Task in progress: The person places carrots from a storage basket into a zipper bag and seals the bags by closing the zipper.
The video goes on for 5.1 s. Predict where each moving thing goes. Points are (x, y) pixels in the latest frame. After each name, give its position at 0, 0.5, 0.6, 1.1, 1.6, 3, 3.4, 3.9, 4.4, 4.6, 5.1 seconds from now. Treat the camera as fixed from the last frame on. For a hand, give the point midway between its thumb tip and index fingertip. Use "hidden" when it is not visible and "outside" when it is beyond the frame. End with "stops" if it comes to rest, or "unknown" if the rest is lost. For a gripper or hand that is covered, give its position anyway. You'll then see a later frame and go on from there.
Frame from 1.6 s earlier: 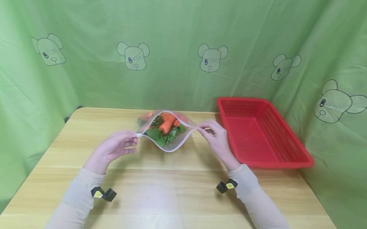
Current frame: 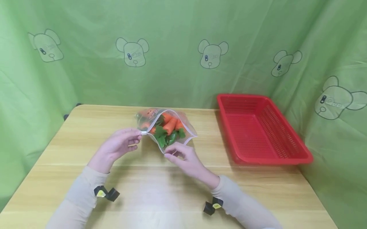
clear zipper bag of carrots: (166, 128) (166, 128) (166, 128) (166, 128) (166, 129) (164, 125) (160, 124) (157, 121) (155, 121) stops
left hand: (150, 133) (150, 133) (150, 133) (151, 135) (153, 138) (142, 133) (136, 130) (131, 127) (127, 125) stops
right hand: (175, 154) (153, 152) (152, 148) (153, 137) (156, 135) (163, 131) (166, 130) (170, 128) (173, 127) (175, 127) (179, 126)

